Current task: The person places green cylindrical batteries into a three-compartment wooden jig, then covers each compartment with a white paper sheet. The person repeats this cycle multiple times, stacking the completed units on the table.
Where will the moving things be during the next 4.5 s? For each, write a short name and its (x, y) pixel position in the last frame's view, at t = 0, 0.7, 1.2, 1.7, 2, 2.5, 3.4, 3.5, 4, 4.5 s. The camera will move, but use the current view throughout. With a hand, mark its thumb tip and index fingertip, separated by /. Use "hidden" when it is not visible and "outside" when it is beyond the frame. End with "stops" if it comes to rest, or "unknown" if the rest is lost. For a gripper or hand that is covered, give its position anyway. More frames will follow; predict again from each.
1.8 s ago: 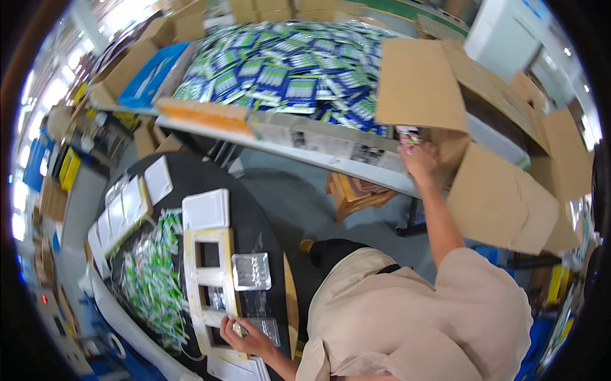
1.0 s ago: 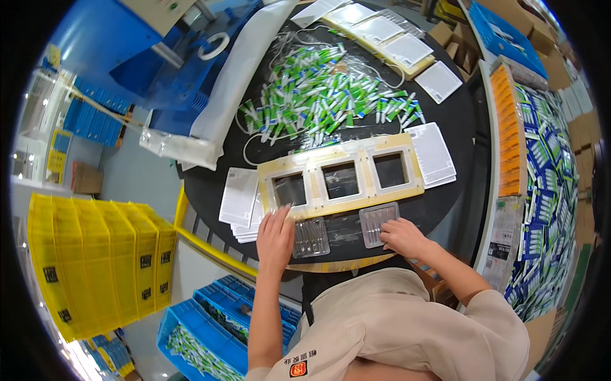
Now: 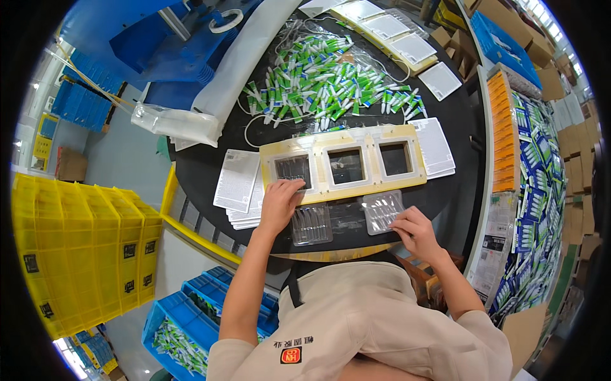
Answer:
clear blister tray: (383, 211) (346, 165) stops
clear blister tray: hidden (382, 213) (383, 211) (396, 208) (393, 158) stops
green and white tube: hidden hidden hidden hidden hidden hidden (261, 150) (271, 171) (277, 167) (277, 167)
left hand: (301, 197)/(303, 184) (313, 182)/(300, 157) (310, 248)/(307, 238) (309, 246)/(308, 243) (311, 245)/(306, 238) (276, 155)/(270, 151) (265, 171)/(257, 175) (276, 190)/(269, 194) (289, 194)/(280, 194) (305, 199)/(297, 179)
right hand: (396, 230)/(394, 226) (381, 216)/(382, 203) (390, 230)/(389, 227) (408, 217)/(408, 215) (400, 179)/(399, 174) (355, 124)/(352, 119) (308, 190)/(298, 180) (304, 189)/(298, 181) (309, 142)/(307, 138) (292, 116)/(305, 112)

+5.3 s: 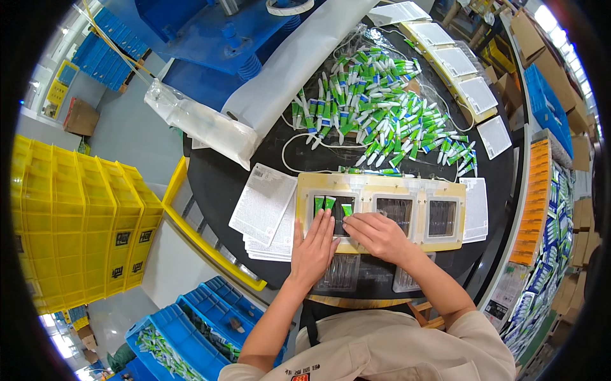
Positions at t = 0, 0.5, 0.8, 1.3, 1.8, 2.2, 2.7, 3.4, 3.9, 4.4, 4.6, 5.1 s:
green and white tube: (347, 211) (334, 209) stops
green and white tube: hidden hidden hidden (363, 141) (364, 220) (352, 215) (349, 209) (348, 203) (348, 213) stops
green and white tube: hidden hidden hidden hidden hidden hidden hidden hidden hidden (397, 157) (402, 155) (382, 215)
left hand: (336, 239)/(331, 219) (325, 242)/(324, 222) (325, 178)/(321, 166) (328, 137)/(324, 129) (342, 234)/(345, 222) (340, 238)/(340, 219) (337, 239)/(339, 218) (329, 241)/(330, 218) (336, 245)/(332, 218) (341, 243)/(342, 214) (348, 203)/(346, 181) (349, 155)/(345, 153)
right hand: (359, 233)/(349, 221) (346, 233)/(336, 221) (360, 141)/(361, 137) (376, 157)/(371, 143) (369, 235)/(368, 225) (355, 239)/(351, 223) (346, 235)/(347, 221) (344, 229)/(339, 216) (351, 224)/(350, 212) (406, 158)/(402, 152) (412, 168)/(409, 158) (385, 190)/(389, 183)

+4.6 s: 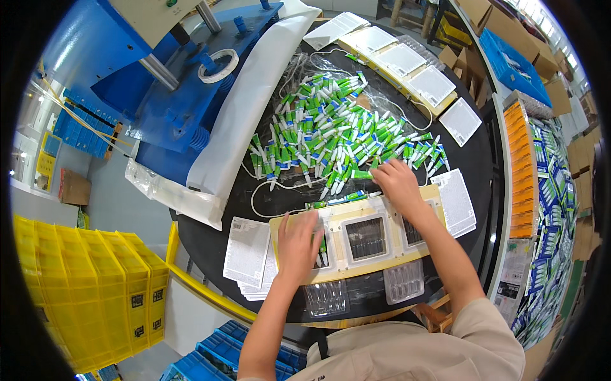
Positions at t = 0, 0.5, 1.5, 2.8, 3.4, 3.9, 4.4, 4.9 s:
green and white tube: (363, 175) (354, 239) stops
green and white tube: hidden hidden hidden (335, 192) (380, 230) stops
left hand: (323, 233)/(316, 214) (317, 187)/(312, 186) (360, 260)/(356, 245) (327, 205)/(323, 198) (383, 249)/(385, 240) (379, 224)/(374, 210) (365, 161)/(357, 158) (408, 237)/(403, 228)
right hand: (378, 183)/(373, 175) (354, 214)/(356, 207) (373, 248)/(366, 239) (380, 249)/(374, 239) (414, 227)/(411, 219) (399, 159)/(395, 155) (419, 239)/(416, 230) (420, 158)/(418, 157)

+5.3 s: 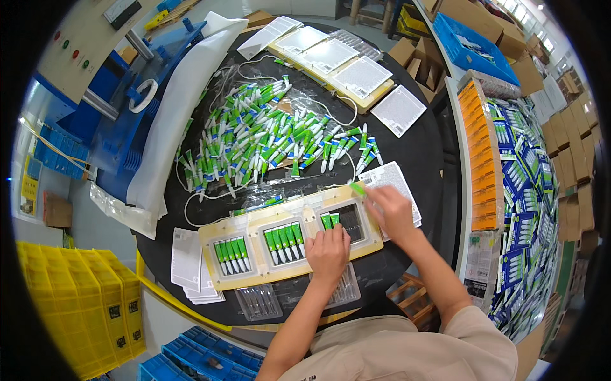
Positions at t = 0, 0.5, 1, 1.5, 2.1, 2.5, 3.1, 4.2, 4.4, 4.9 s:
green and white tube: (359, 190) (345, 218) stops
green and white tube: hidden hidden hidden hidden (317, 172) (353, 220) (348, 215) (349, 220) stops
green and white tube: hidden hidden hidden (380, 166) (371, 214) (382, 213) (368, 217) (356, 221) stops
white backing card: (391, 186) (391, 186) (391, 186) (391, 186) (391, 186) (391, 186) (391, 186) (391, 186) (390, 202) (401, 195)
left hand: (344, 232)/(337, 227) (337, 247)/(336, 231) (338, 250)/(336, 233) (329, 166)/(318, 163) (321, 184)/(311, 188) (356, 231)/(346, 237) (355, 251)/(354, 225) (345, 259)/(340, 229) (350, 259)/(348, 229) (348, 258)/(345, 226)
right hand: (367, 202)/(366, 190) (350, 235)/(347, 224) (368, 196)/(366, 186) (378, 177)/(377, 168) (358, 221)/(368, 214) (387, 217)/(390, 211) (373, 234)/(372, 225) (405, 224)/(392, 200) (403, 221)/(391, 203) (412, 222)/(407, 205)

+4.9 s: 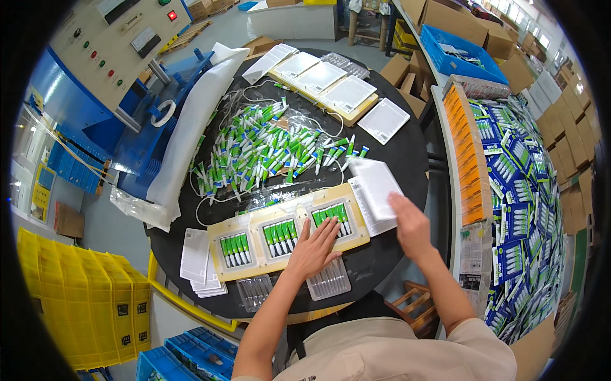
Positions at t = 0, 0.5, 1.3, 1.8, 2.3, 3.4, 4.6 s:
white backing card: (376, 188) (359, 203) (332, 226) stops
white backing card: hidden (374, 202) (374, 202) (374, 202) (384, 207) (285, 239) (293, 238)
white backing card: (195, 254) (195, 254) (195, 254) (195, 254) (201, 259) (238, 250) (249, 251)
left hand: (340, 255)/(337, 225) (274, 259)/(268, 242) (256, 253)/(249, 235) (215, 294)/(200, 270) (213, 289)/(207, 275) (253, 285)/(256, 271) (238, 260)/(228, 250)
right hand: (395, 217)/(388, 200) (393, 223)/(387, 208) (353, 252)/(343, 237) (371, 248)/(359, 224) (404, 222)/(398, 210) (304, 263)/(288, 240) (227, 241)/(225, 226)

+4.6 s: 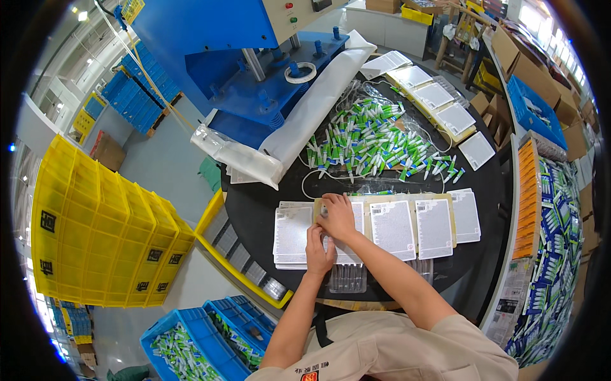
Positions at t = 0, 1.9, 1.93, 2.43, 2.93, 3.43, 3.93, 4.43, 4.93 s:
round black turntable: (370, 154) (370, 154) (370, 154) (370, 154) (362, 151) (365, 151) (374, 158) (376, 148) (381, 138)
white-backed blister pack: (456, 118) (456, 118) (456, 118) (456, 118) (456, 118) (456, 118) (440, 214) (395, 226) (419, 223)
left hand: (330, 238)/(323, 226) (352, 255)/(344, 229) (351, 260)/(344, 235) (342, 273)/(341, 249) (345, 265)/(342, 239) (257, 299)/(267, 292) (285, 294)/(302, 290) (243, 243)/(256, 239) (250, 247)/(237, 247)
right hand: (319, 217)/(321, 202) (363, 223)/(373, 205) (363, 223)/(372, 205) (409, 234)/(416, 212) (494, 213)/(497, 216) (470, 252)/(463, 256) (441, 242)/(434, 225) (388, 259)/(384, 241) (419, 257)/(419, 241)

